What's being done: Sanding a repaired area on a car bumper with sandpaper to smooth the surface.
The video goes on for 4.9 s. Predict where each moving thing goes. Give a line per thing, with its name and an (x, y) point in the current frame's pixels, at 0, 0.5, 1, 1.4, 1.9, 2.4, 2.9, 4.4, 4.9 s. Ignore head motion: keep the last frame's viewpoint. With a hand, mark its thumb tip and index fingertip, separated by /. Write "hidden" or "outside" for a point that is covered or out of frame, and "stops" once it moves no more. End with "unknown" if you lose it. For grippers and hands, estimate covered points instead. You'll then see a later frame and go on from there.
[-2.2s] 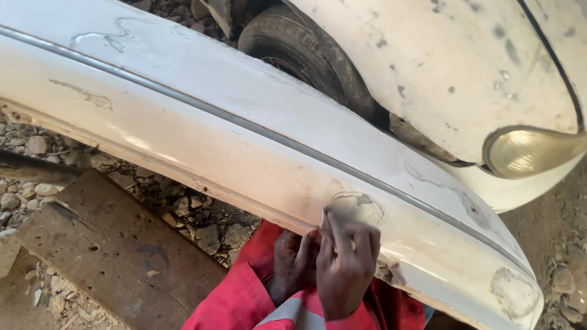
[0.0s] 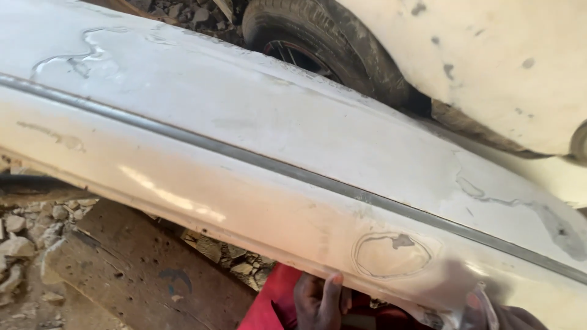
folded piece of sandpaper: hidden hidden (488, 310) (488, 329) (404, 318) (351, 303) (349, 313) (351, 305) (353, 291)
left hand: (337, 273)/(342, 294) (338, 278)/(345, 278) (324, 271)/(327, 272) (331, 273)/(340, 306) (336, 277)/(338, 279) (335, 277)/(341, 285) (336, 275)/(341, 290) (338, 273)/(345, 282) (336, 270)/(341, 283)

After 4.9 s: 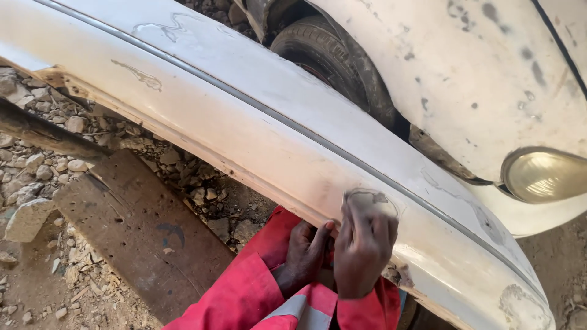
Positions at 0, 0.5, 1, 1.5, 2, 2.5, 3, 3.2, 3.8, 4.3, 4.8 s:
folded piece of sandpaper: (349, 211) (355, 210) (351, 224) (355, 219) (353, 205) (355, 200) (360, 195) (349, 228) (352, 210) stops
left hand: (329, 223)/(331, 235) (331, 226)/(336, 225) (333, 223)/(336, 230) (332, 224)/(336, 233) (332, 224)/(336, 233) (331, 225)/(336, 234) (331, 224)/(338, 231) (332, 226)/(339, 228) (332, 224)/(338, 225) (334, 223)/(339, 226) (333, 222)/(337, 232)
right hand: (345, 203)/(349, 196) (352, 200)/(353, 193) (355, 187)/(350, 186) (351, 213)/(357, 202) (350, 196)/(352, 190) (353, 193)/(355, 189) (356, 189)/(357, 188) (347, 214)/(351, 207) (352, 198)/(353, 197) stops

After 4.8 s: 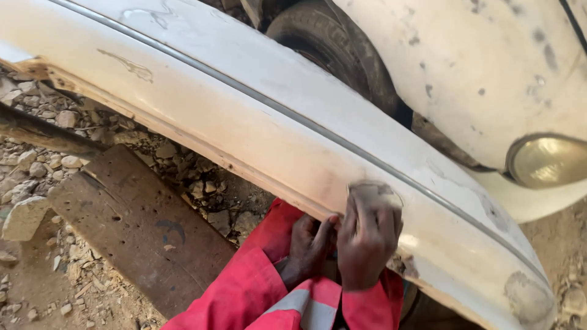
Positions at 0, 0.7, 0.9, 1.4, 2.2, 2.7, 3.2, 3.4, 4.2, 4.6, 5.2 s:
folded piece of sandpaper: (353, 204) (359, 182) (347, 214) (348, 210) (360, 175) (358, 182) (353, 191) (351, 200) (357, 187) (348, 211) (464, 273)
left hand: (332, 217)/(336, 227) (334, 218)/(331, 238) (333, 218)/(337, 228) (332, 217)/(333, 229) (332, 216)/(331, 232) (333, 217)/(332, 230) (333, 219)/(336, 225) (332, 219)/(340, 221) (332, 217)/(332, 227) (332, 218)/(337, 224) (334, 219)/(333, 240)
right hand: (353, 193)/(355, 187) (356, 174)/(357, 171) (347, 204)/(348, 198) (347, 199)/(349, 195) (360, 168)/(358, 163) (358, 174)/(357, 170) (353, 182)/(354, 175) (350, 192)/(351, 184) (357, 176)/(357, 173) (349, 200)/(349, 194) (457, 259)/(454, 261)

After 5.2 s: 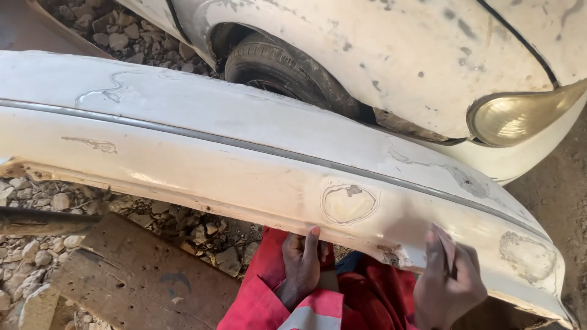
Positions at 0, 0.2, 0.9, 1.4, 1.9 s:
left hand: (315, 227)/(321, 248) (317, 226)/(324, 246) (354, 252)/(331, 205) (350, 255)/(327, 207) (345, 249)/(332, 198)
right hand: (434, 233)/(433, 235) (440, 243)/(433, 256) (437, 240)/(432, 248) stops

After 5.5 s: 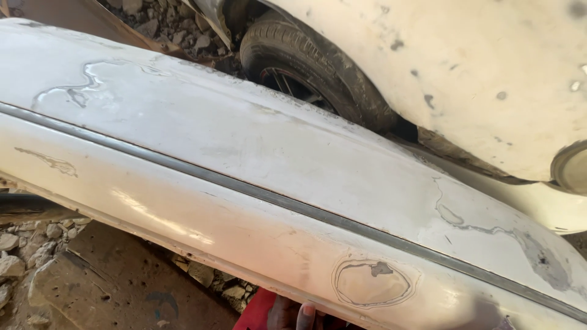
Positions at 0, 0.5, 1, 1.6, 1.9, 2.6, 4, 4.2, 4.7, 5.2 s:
folded piece of sandpaper: hidden outside outside outside outside outside (347, 327) outside outside outside
left hand: (311, 304)/(300, 272) (310, 297)/(321, 300) (321, 305)/outside (323, 304)/outside (317, 306)/(317, 322) (326, 309)/outside (322, 307)/outside (324, 307)/(315, 328) (320, 311)/outside (318, 314)/(316, 328)

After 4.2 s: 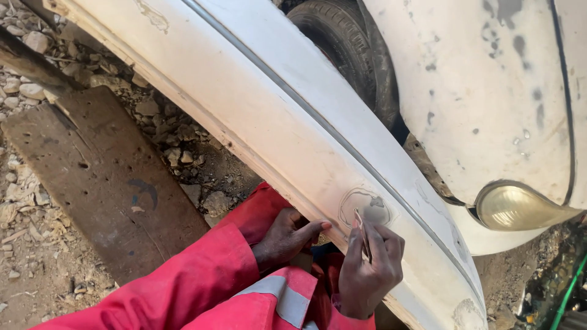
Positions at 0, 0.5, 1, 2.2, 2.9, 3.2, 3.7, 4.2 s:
folded piece of sandpaper: (363, 235) (353, 240) (347, 238) (345, 233) (340, 203) (342, 214) (344, 206) (345, 200)
right hand: (359, 226)/(364, 219) (352, 225)/(351, 219) (347, 226)/(346, 221) (346, 221)/(346, 215) (339, 192)/(342, 185) (344, 205)/(347, 200) (344, 193)/(347, 188) (347, 187)/(345, 183)

